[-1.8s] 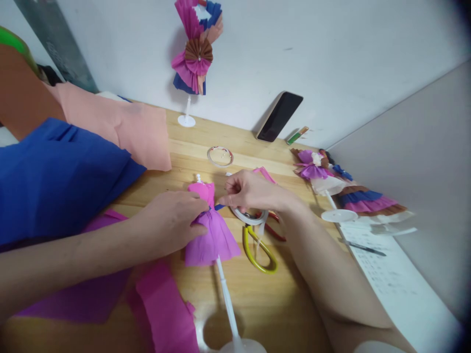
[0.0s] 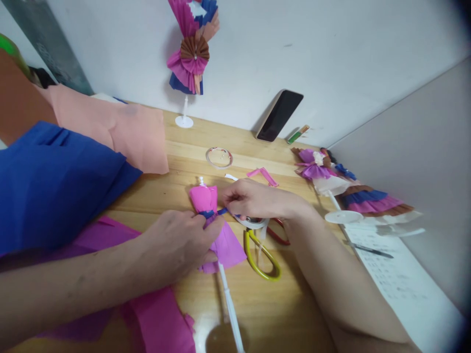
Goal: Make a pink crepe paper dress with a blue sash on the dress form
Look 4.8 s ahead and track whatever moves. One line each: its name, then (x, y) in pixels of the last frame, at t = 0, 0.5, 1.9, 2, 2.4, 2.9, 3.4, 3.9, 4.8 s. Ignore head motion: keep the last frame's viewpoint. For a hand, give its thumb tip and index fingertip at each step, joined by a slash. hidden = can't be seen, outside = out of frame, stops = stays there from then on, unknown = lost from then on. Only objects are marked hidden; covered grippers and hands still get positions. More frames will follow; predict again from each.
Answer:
white dress form with pink paper dress: (213, 226) (212, 228) (211, 229) (211, 229) (211, 227) (209, 230) (208, 230) (206, 206) (215, 173)
blue crepe paper sash: (210, 214) (209, 215) (207, 215) (207, 215) (207, 214) (205, 216) (204, 216) (205, 189) (223, 149)
left hand: (211, 252)/(217, 225) (210, 251)/(216, 227) (210, 245)/(219, 221) (210, 246)/(219, 220) (212, 247)/(218, 221) (198, 208)/(195, 209) (185, 215)/(180, 224) (195, 195)/(205, 199) (209, 183)/(212, 165)
right hand: (236, 211)/(238, 214) (219, 211)/(227, 215) (200, 203)/(229, 222) (201, 202)/(231, 220) (204, 199)/(228, 214) (229, 208)/(242, 221) (200, 206)/(212, 215) (202, 192)/(207, 200) (211, 169)/(206, 159)

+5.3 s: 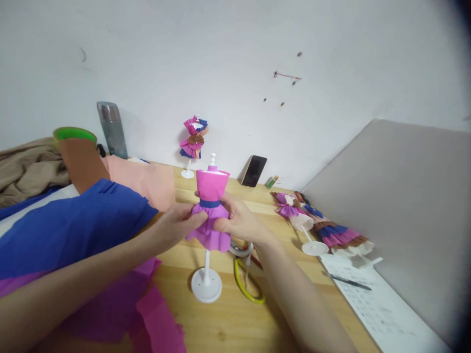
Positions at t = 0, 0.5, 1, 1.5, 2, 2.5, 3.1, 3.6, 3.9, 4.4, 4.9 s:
white dress form with pink paper dress: (210, 215) (211, 219) (216, 214) (212, 212) (216, 212) stops
blue crepe paper sash: (210, 204) (212, 209) (219, 207) (213, 205) (217, 207) stops
right hand: (203, 224)/(199, 206) (225, 243)/(199, 214) (225, 214)/(209, 194) (219, 211)/(209, 196) (231, 199)/(235, 170) (237, 197)/(234, 198) (242, 194)/(232, 195) (248, 188)/(237, 189) (246, 188)/(238, 190) stops

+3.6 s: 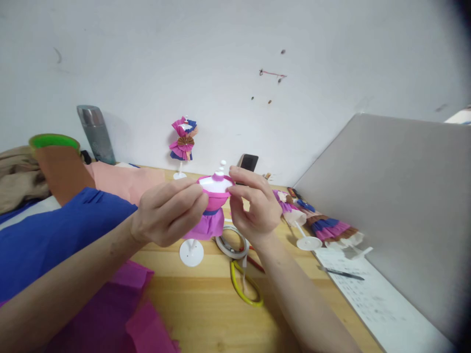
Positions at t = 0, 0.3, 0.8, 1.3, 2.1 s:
left hand: (201, 204)/(209, 208) (191, 187)/(206, 184) (194, 191)/(206, 190) (198, 185)/(209, 180) (199, 186)/(210, 178)
right hand: (237, 190)/(225, 193) (236, 190)/(226, 194) (237, 191)/(228, 193) (235, 192)/(230, 196) (237, 194)/(230, 184)

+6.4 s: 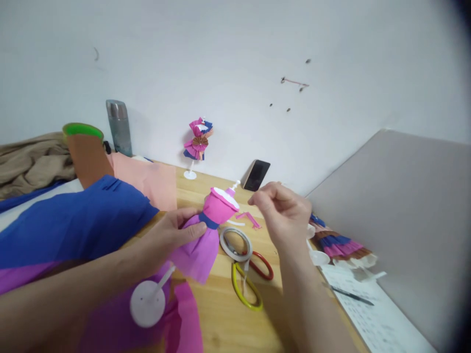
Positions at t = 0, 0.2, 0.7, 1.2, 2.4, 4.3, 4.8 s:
white dress form with pink paper dress: (205, 230) (207, 220) (228, 212) (224, 206) (217, 196) stops
blue crepe paper sash: (209, 222) (210, 210) (230, 205) (226, 200) (219, 190) stops
small purple crepe paper sheet: (121, 312) (121, 312) (121, 312) (121, 312) (149, 268) (148, 228) (148, 228)
left hand: (216, 225)/(213, 224) (220, 221)/(217, 200) (212, 207)/(213, 195) (175, 228)/(180, 231) (156, 240)/(160, 244) (199, 230)/(193, 232) (208, 223)/(199, 228)
right hand: (254, 190)/(256, 207) (241, 195)/(237, 185) (235, 207)/(236, 190) (229, 199)/(233, 188) (213, 212)/(211, 199) (198, 235)/(205, 233) unknown

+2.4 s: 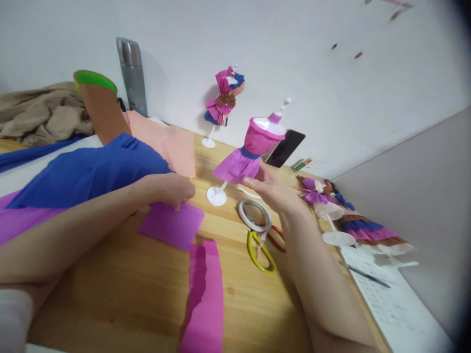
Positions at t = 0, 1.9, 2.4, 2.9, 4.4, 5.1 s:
small purple crepe paper sheet: (172, 224) (169, 186) stops
left hand: (175, 200)/(179, 205) (222, 195)/(215, 196) (233, 188)/(222, 193) (233, 188)/(223, 194) (235, 200)/(223, 222) (233, 216)/(221, 232)
right hand: (241, 177)/(237, 164) (218, 200)/(224, 200) unknown

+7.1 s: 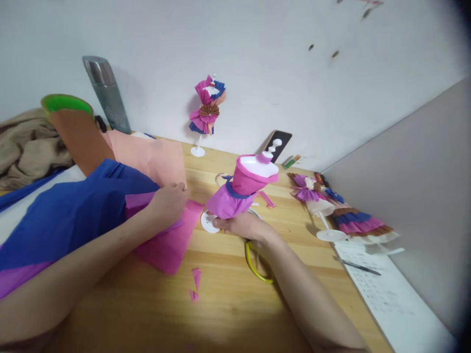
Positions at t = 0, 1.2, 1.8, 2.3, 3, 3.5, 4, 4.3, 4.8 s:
small purple crepe paper sheet: (146, 208) (152, 222) (150, 258) (157, 244) (188, 252) (180, 245) (177, 251) (180, 261) hidden
magenta crepe paper strip: (174, 240) (189, 216) (190, 230) (193, 231) (149, 222) (149, 222) (149, 222) (149, 222) (165, 247)
left hand: (180, 202)/(183, 203) (177, 192)/(175, 195) (159, 241)/(152, 237) (167, 232)/(163, 233) (185, 243)/(191, 231) (172, 230)/(177, 222) (175, 233)/(176, 224) (181, 254)/(183, 256) (155, 224)/(159, 199)
right hand: (213, 221)/(217, 225) (192, 230)/(195, 230) (196, 229)/(200, 232) (200, 235)/(205, 233) (193, 245)/(198, 247) (184, 243)/(185, 239) (179, 245)/(191, 253) (191, 228)/(200, 255) (184, 254)/(177, 249)

